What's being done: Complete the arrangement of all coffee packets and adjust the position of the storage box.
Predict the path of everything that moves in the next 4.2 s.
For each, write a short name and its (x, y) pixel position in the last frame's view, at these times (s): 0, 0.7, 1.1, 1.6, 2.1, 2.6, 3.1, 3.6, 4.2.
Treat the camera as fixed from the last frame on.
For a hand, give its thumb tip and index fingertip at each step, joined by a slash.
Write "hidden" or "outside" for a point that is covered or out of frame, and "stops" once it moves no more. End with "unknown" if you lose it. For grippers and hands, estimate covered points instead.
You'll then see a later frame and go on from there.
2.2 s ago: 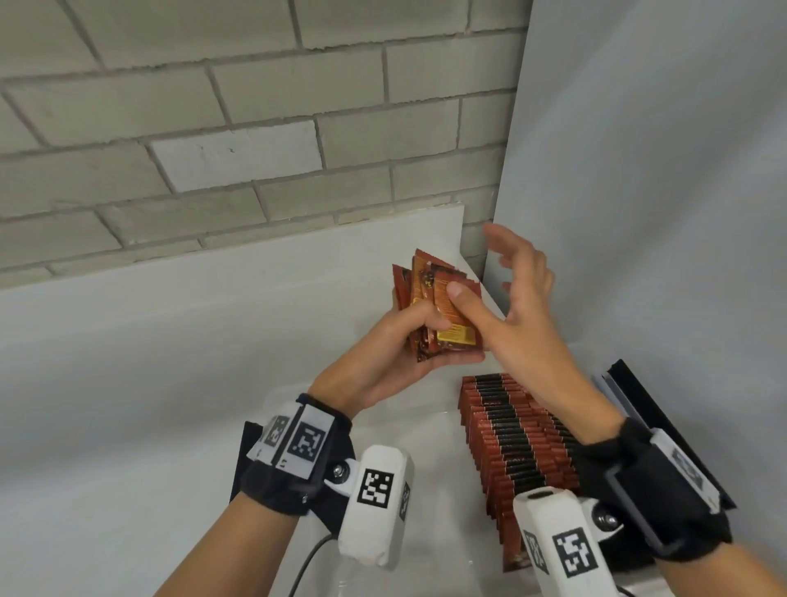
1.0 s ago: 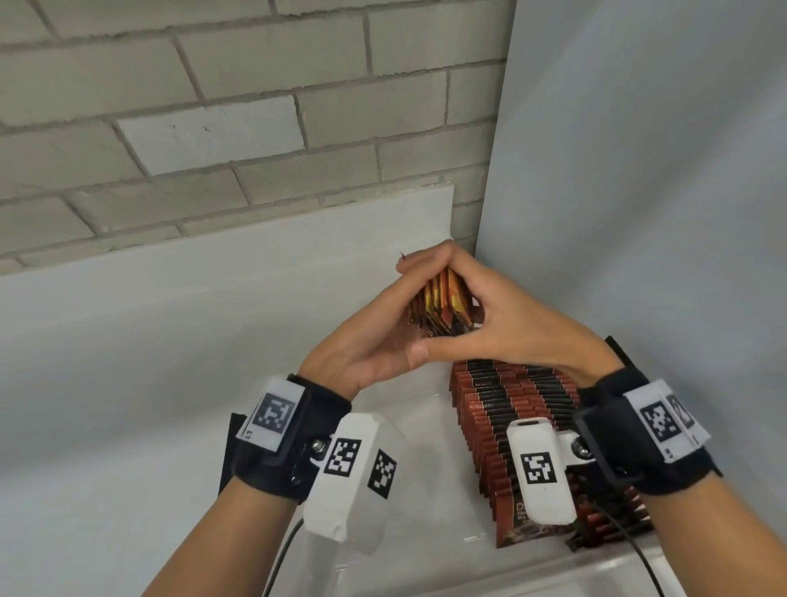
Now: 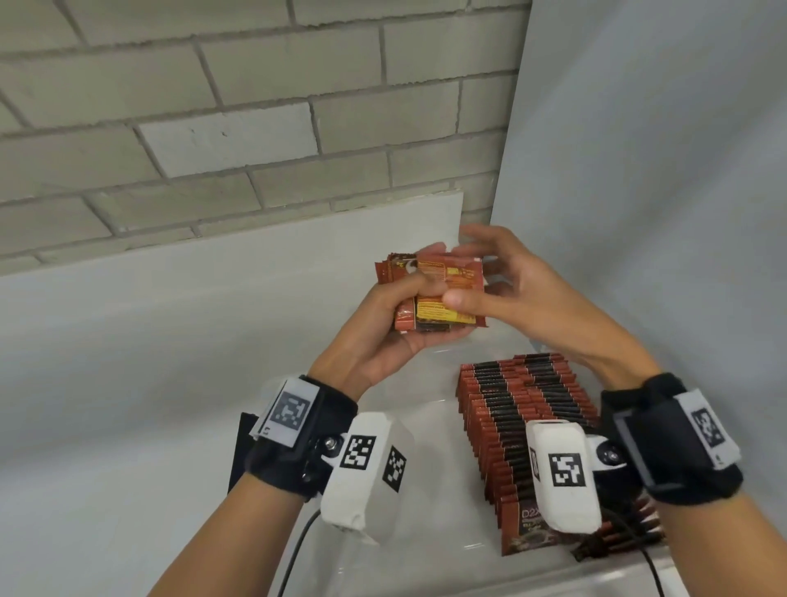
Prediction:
stack of red coffee packets: (433, 292) (433, 296) (444, 298) (455, 305) (459, 311) (470, 317) (460, 322) (454, 319) (460, 314)
red coffee packet: hidden (492, 318) (517, 322) (545, 532) (538, 537) (540, 537) (540, 537) (540, 537) hidden
red coffee packet: hidden hidden hidden hidden hidden hidden (521, 333) (502, 312) (538, 498)
left hand: (450, 287)/(462, 254) (462, 296)/(473, 265) (486, 304)/(483, 256) (474, 294)/(493, 284) (478, 303)/(486, 269) (498, 324)/(496, 271) (518, 335)/(513, 287) (497, 337)/(500, 280) (479, 290)/(497, 287)
right hand: (451, 291)/(455, 225) (522, 301)/(502, 282) (556, 358)/(537, 338) (571, 517)/(563, 510) (543, 522)/(549, 518) (540, 389)/(536, 366) (543, 291)/(536, 286) (546, 322)/(536, 302) (575, 476)/(566, 476)

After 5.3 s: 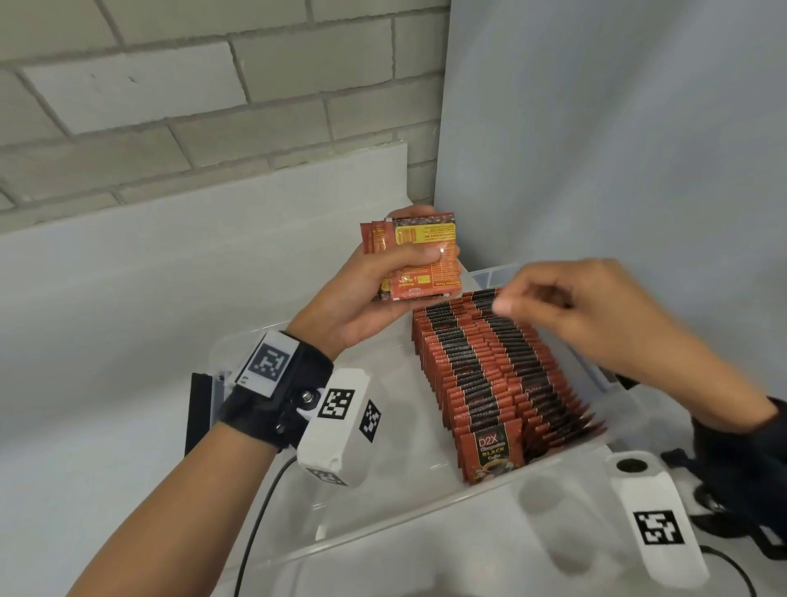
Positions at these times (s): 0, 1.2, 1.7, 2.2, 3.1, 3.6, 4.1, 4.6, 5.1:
stack of red coffee packets: (414, 256) (395, 260) (405, 266) (408, 263) (417, 274) (406, 285) (404, 272) (396, 259) (401, 258)
red coffee packet: hidden (444, 267) (463, 293) (484, 404) (498, 460) (498, 460) (498, 460) (498, 460) hidden
red coffee packet: hidden hidden hidden hidden hidden (446, 253) (448, 290) (444, 267) (501, 440)
left hand: (442, 256)/(444, 213) (440, 249)/(447, 221) (453, 281)/(454, 233) (435, 232)/(445, 232) (444, 262)/(446, 225) (410, 201)/(469, 248) (451, 275)/(461, 242) (447, 256)/(449, 218) (402, 200)/(435, 222)
right hand: (491, 310)/(492, 318) (497, 268)/(470, 249) (465, 251)/(458, 230) (504, 385)/(499, 377) (489, 335)/(493, 324) (481, 251)/(476, 235) (488, 257)/(469, 248) (476, 283)/(464, 269) (520, 422)/(508, 412)

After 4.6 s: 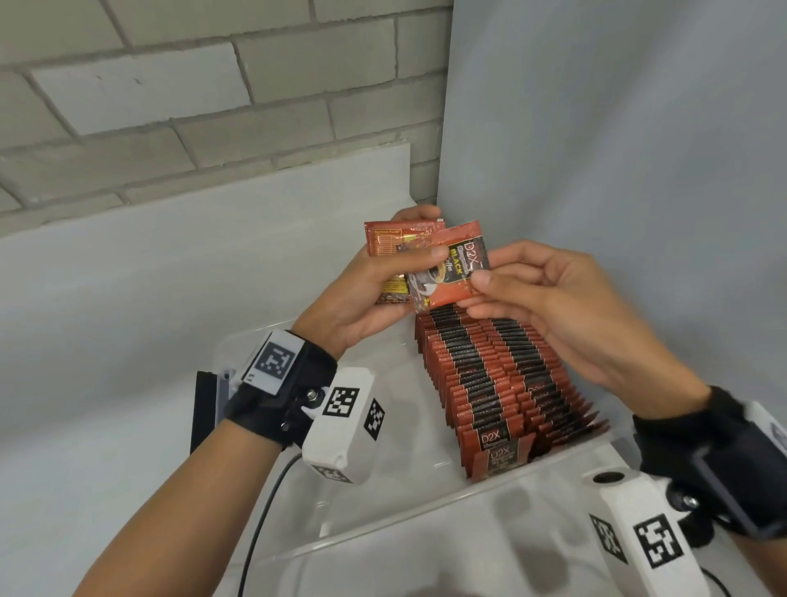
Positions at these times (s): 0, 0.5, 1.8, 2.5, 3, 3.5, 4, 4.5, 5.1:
stack of red coffee packets: (400, 259) (405, 257) (417, 275) (402, 261) (403, 259) (407, 265) (425, 275) (443, 312) (433, 307)
red coffee packet: (448, 266) (505, 439) (508, 461) (508, 461) (508, 461) hidden hidden hidden hidden
red coffee packet: hidden hidden (456, 283) (449, 264) (460, 271) (520, 448) (504, 464) hidden hidden
red coffee packet: hidden hidden hidden hidden hidden hidden hidden (454, 321) (485, 351)
left hand: (450, 255)/(452, 218) (406, 199)/(438, 221) (455, 241)/(472, 244) (448, 261)/(456, 216) (459, 269)/(454, 210) (433, 253)/(449, 222) (455, 273)/(465, 248) (472, 326)/(488, 310) (474, 281)/(488, 312)
right hand: (479, 282)/(468, 268) (524, 420)/(512, 411) (470, 289)/(480, 278) (478, 283)/(463, 280) (480, 301)/(477, 289) (529, 436)/(510, 436) (506, 453)/(500, 457) (497, 318)/(499, 298) (514, 334)/(507, 326)

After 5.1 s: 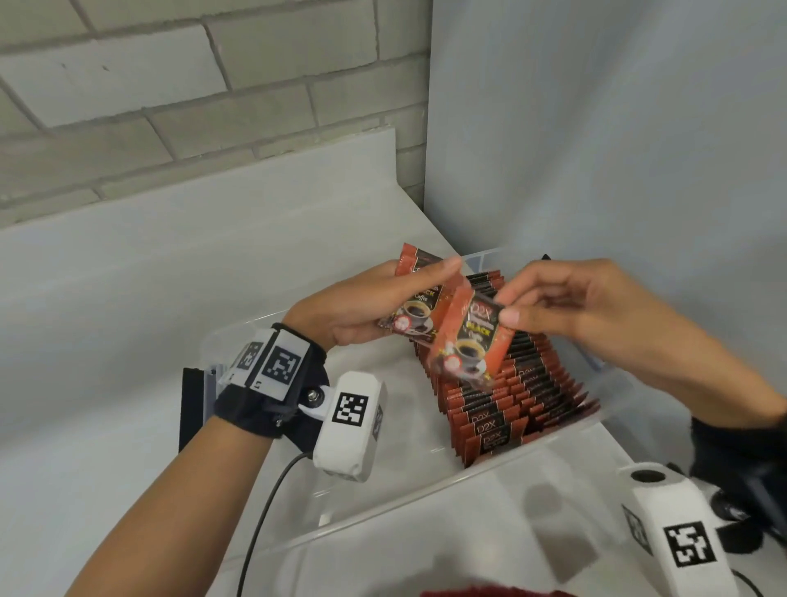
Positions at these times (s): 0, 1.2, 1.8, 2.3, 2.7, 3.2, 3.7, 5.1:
stack of red coffee packets: (421, 293) (438, 299) (433, 300) (421, 278) (420, 279) (421, 280) (428, 289) hidden
red coffee packet: hidden hidden (448, 319) (467, 428) (507, 444) (495, 448) hidden hidden
left hand: (461, 265)/(476, 296) (458, 309)/(472, 298) (459, 302)/(472, 298) (449, 266)/(462, 279) (449, 272)/(460, 280) (448, 274)/(459, 280) (453, 301)/(469, 293) (431, 274)/(424, 312)
right hand: (502, 317)/(495, 309) (495, 410)/(506, 397) (471, 299)/(466, 286) (499, 419)/(491, 422) (515, 428)/(506, 442) (501, 437)/(496, 437) (494, 328)/(488, 328) (568, 405)/(560, 411)

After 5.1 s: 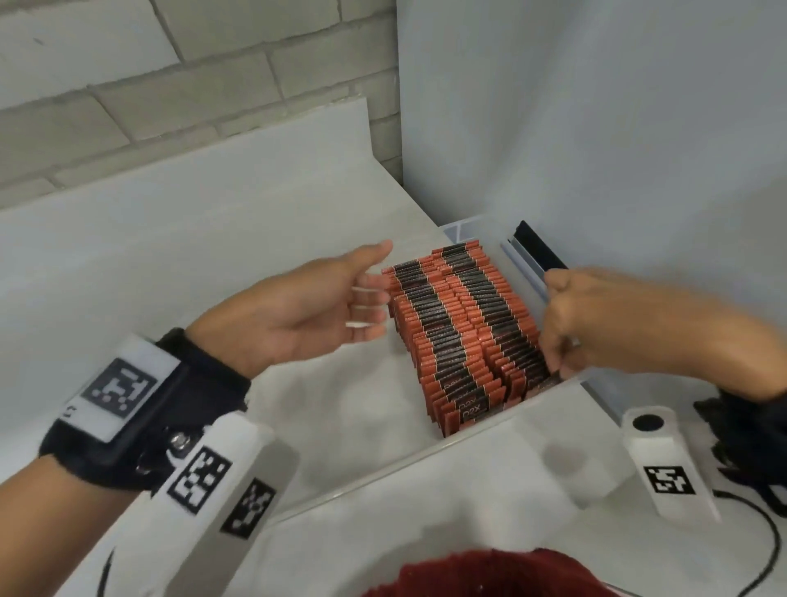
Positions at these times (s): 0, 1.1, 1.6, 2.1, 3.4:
left hand: (400, 245)/(396, 285) (421, 301)/(464, 355) (391, 264)/(423, 304) (376, 249)/(416, 286) (385, 257)/(432, 286)
right hand: (545, 370)/(537, 376) (450, 376)/(441, 326) (454, 342)/(432, 286) (446, 322)/(428, 272) (419, 295)/(418, 260)

